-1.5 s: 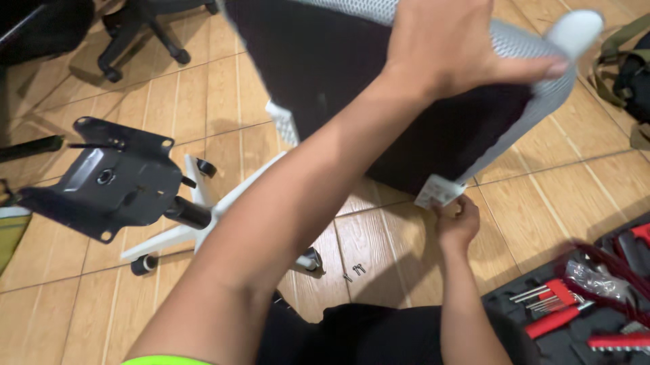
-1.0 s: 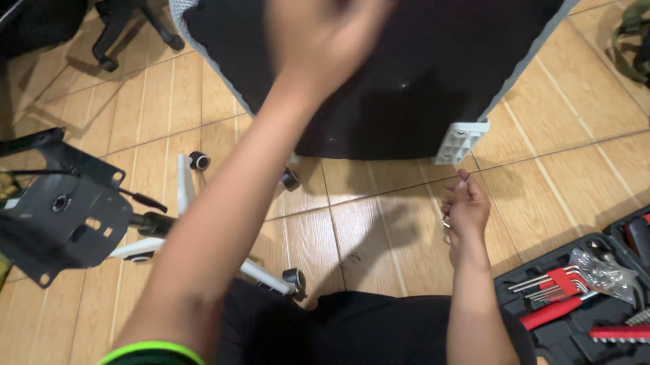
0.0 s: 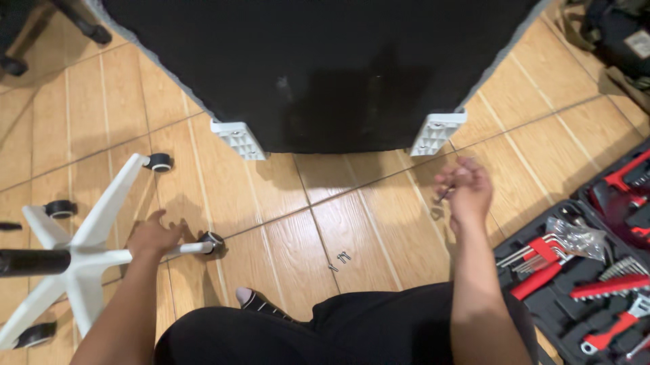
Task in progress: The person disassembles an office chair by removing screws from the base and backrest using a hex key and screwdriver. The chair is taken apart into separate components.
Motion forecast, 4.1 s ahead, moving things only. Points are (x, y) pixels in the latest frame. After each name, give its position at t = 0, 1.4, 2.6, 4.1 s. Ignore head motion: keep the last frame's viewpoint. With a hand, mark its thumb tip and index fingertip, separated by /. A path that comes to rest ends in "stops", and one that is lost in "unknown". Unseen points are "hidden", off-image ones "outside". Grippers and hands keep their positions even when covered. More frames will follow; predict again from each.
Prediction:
white five-leg wheeled chair base with black mounting plate: (79, 261) (84, 199) stops
long silver hex key: (445, 195) (529, 273) (429, 198) (405, 152)
hex key set in red holder: (538, 254) hidden (349, 269) (374, 217)
left hand: (185, 227)/(162, 214) (568, 252)/(553, 231) (351, 260)/(349, 225) (394, 135)/(400, 142)
right hand: (451, 174)/(455, 161) (544, 254)/(539, 247) (433, 200)/(438, 185) (406, 166)/(414, 151)

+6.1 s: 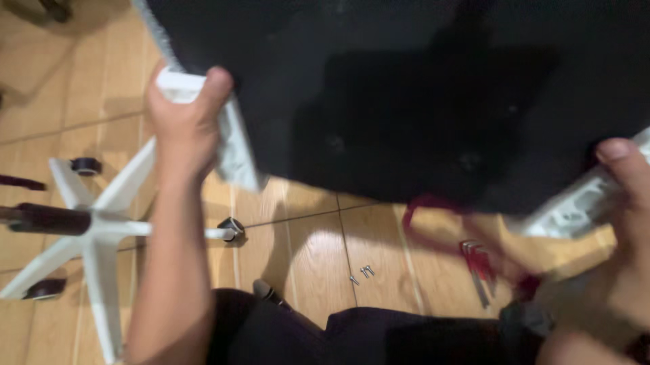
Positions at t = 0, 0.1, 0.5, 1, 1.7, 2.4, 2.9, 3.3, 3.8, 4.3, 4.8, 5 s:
black chair seat with grey mesh edge and white brackets: (396, 96) (419, 82) (465, 36) (571, 195) (483, 113) stops
left hand: (225, 78)/(207, 71) (203, 94)/(193, 91) (213, 167)/(200, 167) (259, 262)/(227, 243) outside outside outside outside outside outside outside outside

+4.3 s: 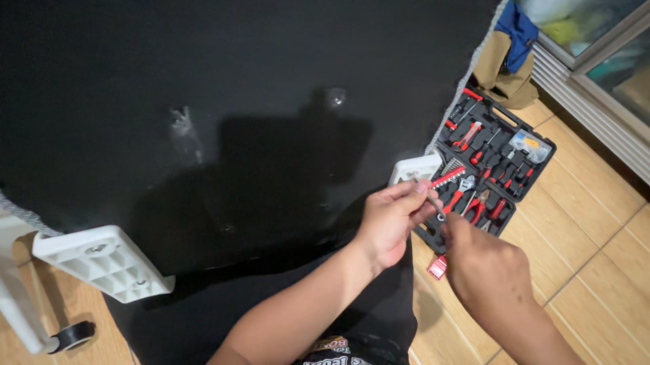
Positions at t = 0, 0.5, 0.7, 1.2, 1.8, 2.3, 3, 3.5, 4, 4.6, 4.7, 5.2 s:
left hand: (422, 185)/(430, 188) (427, 192)/(430, 186) (425, 192)/(432, 183) (423, 187)/(434, 181) (431, 188)/(435, 187) (432, 189)/(436, 182) (436, 190)/(442, 186) (439, 189)/(447, 189) (441, 188)/(447, 196) (433, 193)/(445, 184) (432, 193)/(441, 181) (437, 191)/(442, 190)
right hand: (455, 235)/(456, 224) (451, 236)/(432, 244) (461, 239)/(445, 216) (451, 242)/(445, 225) (454, 242)/(448, 222) (457, 228)/(469, 229) (463, 232)/(467, 226) (459, 233)/(458, 228) (462, 239)/(453, 211) (447, 243)/(456, 221) (460, 239)/(470, 220) (457, 243)/(461, 212)

